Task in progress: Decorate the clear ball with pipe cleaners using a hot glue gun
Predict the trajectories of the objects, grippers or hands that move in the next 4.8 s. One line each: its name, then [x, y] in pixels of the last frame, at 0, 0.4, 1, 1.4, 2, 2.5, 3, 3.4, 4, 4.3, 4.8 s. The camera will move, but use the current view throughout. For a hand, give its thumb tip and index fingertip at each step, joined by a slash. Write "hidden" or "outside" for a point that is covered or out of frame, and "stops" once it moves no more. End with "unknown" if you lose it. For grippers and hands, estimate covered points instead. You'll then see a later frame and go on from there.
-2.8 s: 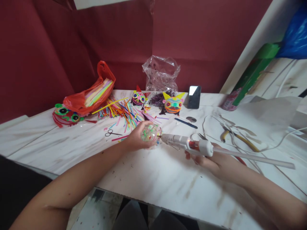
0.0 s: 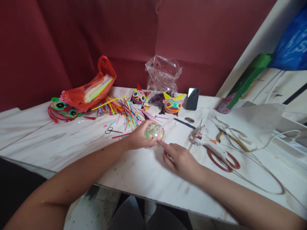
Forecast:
clear decorated plastic ball: [154, 134] [155, 134] [156, 138] [157, 140] [153, 135] [158, 146] [161, 156] [160, 157] [160, 156] [159, 151] [146, 130]
teal pipe cleaner: hidden hidden hidden hidden hidden [124, 119] [124, 119] [124, 119] [134, 131] [126, 115] [131, 112]
left hand: [157, 143]/[156, 124] [158, 143]/[156, 124] [156, 145]/[158, 126] [157, 151]/[160, 130] [153, 144]/[155, 125] [157, 161]/[163, 132] [156, 173]/[169, 145] [156, 174]/[169, 145] [155, 173]/[169, 147] [155, 166]/[166, 141] [151, 134]/[151, 120]
right hand: [165, 154]/[156, 142] [164, 155]/[156, 143] [177, 135]/[173, 129] [154, 113]/[153, 114] [160, 114]/[159, 116] [154, 116]/[153, 118] [155, 111]/[154, 113] [156, 116]/[155, 118] [129, 129]/[132, 133] [130, 104]/[132, 107] [132, 109]/[134, 112]

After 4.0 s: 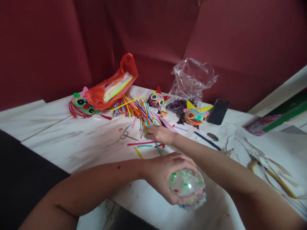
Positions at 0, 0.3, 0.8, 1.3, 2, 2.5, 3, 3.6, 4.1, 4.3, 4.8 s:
clear decorated plastic ball: [188, 187] [184, 178] [167, 144] [176, 160] [174, 161] [171, 155] stops
light pink pipe cleaner: hidden hidden hidden [225, 123] [207, 130] [195, 134] [206, 142] [221, 152] [220, 152] [220, 148] [213, 144]
teal pipe cleaner: [158, 148] [156, 134] [156, 124] [155, 118] stops
left hand: [181, 207]/[200, 178] [179, 196]/[194, 167] [173, 151]/[173, 133] [176, 173]/[182, 148] [174, 174]/[182, 151] [171, 162]/[176, 142] [172, 163]/[176, 142] [172, 161]/[176, 143] [175, 160]/[176, 143] [175, 161]/[176, 143] [171, 161]/[176, 143]
right hand: [147, 137]/[149, 142] [157, 116]/[157, 118] [163, 126]/[163, 127] [210, 94]/[206, 94] [155, 123]/[158, 120] [190, 150]/[185, 151] [188, 156]/[182, 159] [186, 156]/[182, 160] [185, 157]/[185, 164] [186, 156]/[184, 156] [184, 154]/[186, 156]

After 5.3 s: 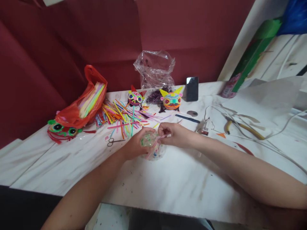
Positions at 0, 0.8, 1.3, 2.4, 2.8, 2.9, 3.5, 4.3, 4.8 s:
light pink pipe cleaner: [162, 127] [161, 132] [159, 133] [159, 137] [158, 137] [158, 138] [158, 137] [158, 137] [160, 135]
left hand: [152, 150]/[154, 133] [156, 148]/[155, 132] [155, 147]/[155, 132] [152, 147]/[154, 132] [152, 148]/[154, 132] [152, 147]/[154, 132] [151, 138]/[154, 131] [154, 147]/[154, 132] [154, 149]/[153, 131]
right hand: [159, 142]/[162, 137] [156, 143]/[157, 135] [155, 143]/[156, 135] [161, 137]/[163, 137] [159, 137]/[161, 138] [159, 137]/[162, 138] [159, 136]/[162, 137] [160, 135]/[161, 138] [160, 133]/[162, 134]

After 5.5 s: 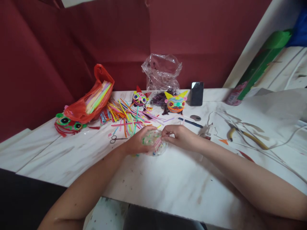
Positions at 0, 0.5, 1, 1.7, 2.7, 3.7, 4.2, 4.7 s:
clear decorated plastic ball: [154, 142] [154, 141] [153, 140] [153, 140] [153, 140] [153, 139] [150, 131] [150, 132]
white hot glue gun: [206, 132] [206, 132] [206, 132] [206, 132] [206, 132] [206, 132] [206, 132] [216, 138]
light pink pipe cleaner: [161, 137] [161, 136] [162, 135] [162, 135] [166, 139] [162, 140] [166, 121] [169, 120]
left hand: [157, 150]/[156, 130] [157, 146]/[155, 129] [155, 147]/[155, 129] [156, 146]/[155, 128] [157, 146]/[154, 128] [157, 145]/[155, 127] [153, 135]/[148, 120] [155, 136]/[149, 122]
right hand: [162, 138]/[164, 140] [162, 138]/[164, 139] [163, 138]/[166, 140] [162, 138]/[165, 139] [164, 141]/[163, 142] [161, 141]/[162, 141] [214, 125]/[216, 122] [218, 145]/[219, 143]

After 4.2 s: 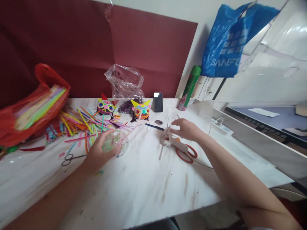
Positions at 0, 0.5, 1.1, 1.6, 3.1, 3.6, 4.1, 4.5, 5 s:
clear decorated plastic ball: [116, 142] [117, 144] [120, 146] [121, 148] stops
white hot glue gun: [174, 142] [171, 140] [172, 132] [155, 154] [154, 159] [154, 159] [154, 158] [156, 155] [156, 158]
light pink pipe cleaner: [133, 130] [135, 129] [136, 130] [141, 134] [143, 137] [144, 136] [144, 136] [141, 132] [145, 137]
left hand: [120, 146]/[114, 131] [121, 147]/[116, 133] [124, 150]/[117, 135] [126, 154]/[121, 137] [128, 155]/[123, 138] stops
right hand: [170, 129]/[172, 127] [175, 145]/[176, 143] [171, 140]/[165, 142] [159, 164]/[155, 167] [158, 168]/[157, 171] [159, 168]/[157, 172] [159, 167]/[157, 171] [161, 162]/[158, 167] [160, 166]/[158, 172]

